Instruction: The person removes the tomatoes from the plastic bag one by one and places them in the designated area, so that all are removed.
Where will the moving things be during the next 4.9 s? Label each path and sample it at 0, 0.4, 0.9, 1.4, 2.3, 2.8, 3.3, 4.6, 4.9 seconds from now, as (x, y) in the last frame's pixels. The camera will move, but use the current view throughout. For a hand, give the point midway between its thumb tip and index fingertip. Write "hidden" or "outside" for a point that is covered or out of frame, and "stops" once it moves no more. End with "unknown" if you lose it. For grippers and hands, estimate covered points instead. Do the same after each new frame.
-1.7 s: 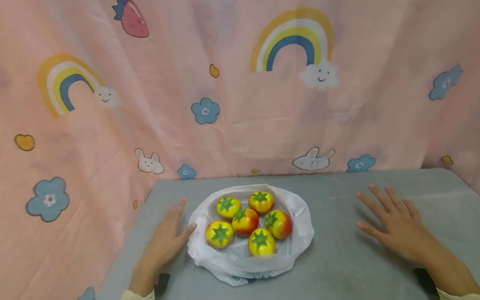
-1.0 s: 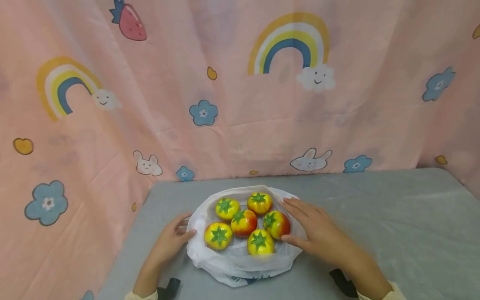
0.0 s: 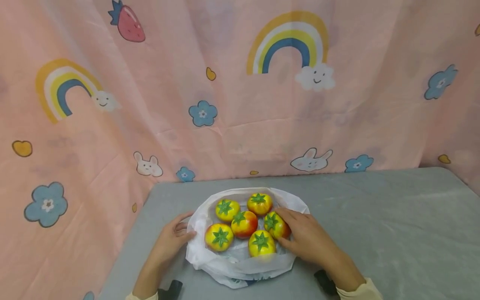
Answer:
yellow-red tomato: (276, 225) (276, 225) (278, 223) (281, 220) (287, 214) (297, 208) (309, 201) (324, 200) (324, 200)
right hand: (282, 225) (282, 226) (284, 223) (286, 220) (291, 214) (302, 207) (313, 200) (326, 198) (326, 198)

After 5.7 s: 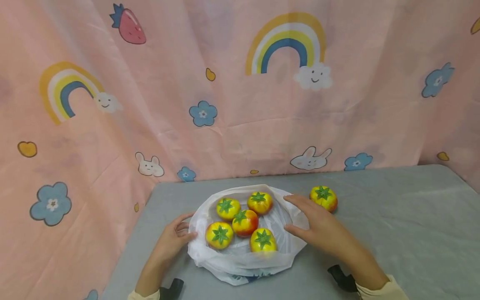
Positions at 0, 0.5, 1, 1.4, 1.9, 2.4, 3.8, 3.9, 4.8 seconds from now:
yellow tomato: (263, 242) (263, 242) (264, 241) (263, 243) (264, 244) (263, 248) (269, 234) (272, 232) (305, 209)
right hand: (290, 212) (269, 232) (265, 237) (266, 234) (273, 243) (269, 249) (274, 233) (277, 232) (310, 208)

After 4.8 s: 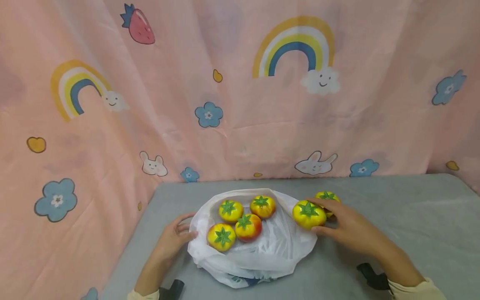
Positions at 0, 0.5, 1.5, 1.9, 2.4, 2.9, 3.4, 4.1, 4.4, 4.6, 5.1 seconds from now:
yellow tomato: (309, 214) (326, 206) (356, 193) (360, 200) (357, 205) stops
right hand: (314, 213) (331, 205) (359, 191) (363, 200) (360, 204) (361, 206) (337, 192) (280, 194) (273, 198) (271, 200) (270, 203)

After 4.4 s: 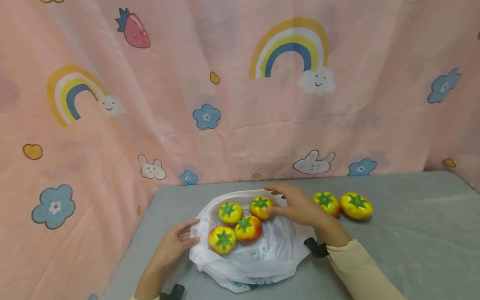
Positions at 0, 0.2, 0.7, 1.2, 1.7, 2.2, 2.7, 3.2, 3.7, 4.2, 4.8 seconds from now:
yellow-orange tomato: (262, 208) (262, 208) (262, 208) (262, 210) (262, 211) (268, 209) (290, 206) (324, 198) (361, 192) (382, 189) (393, 201)
right hand: (272, 199) (270, 201) (270, 204) (271, 209) (270, 210) (275, 207) (296, 205) (332, 197) (365, 190) (385, 187) (399, 199)

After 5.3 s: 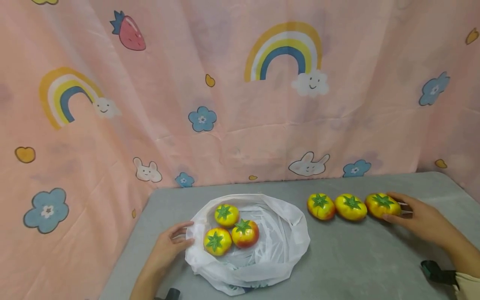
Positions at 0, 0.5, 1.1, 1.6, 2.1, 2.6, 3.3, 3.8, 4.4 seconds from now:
right hand: (389, 203) (389, 204) (391, 204) (389, 203) (387, 202) (383, 197) (296, 213) (264, 220) (255, 229)

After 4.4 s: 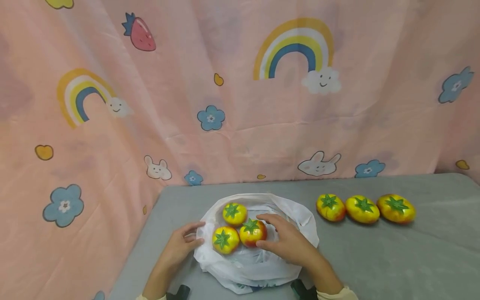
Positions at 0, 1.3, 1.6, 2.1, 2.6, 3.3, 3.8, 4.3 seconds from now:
red-yellow tomato: (253, 233) (253, 239) (254, 239) (255, 239) (256, 238) (259, 234) (268, 232) (274, 230)
right hand: (262, 228) (261, 237) (262, 237) (262, 239) (263, 237) (265, 234) (273, 232) (279, 229)

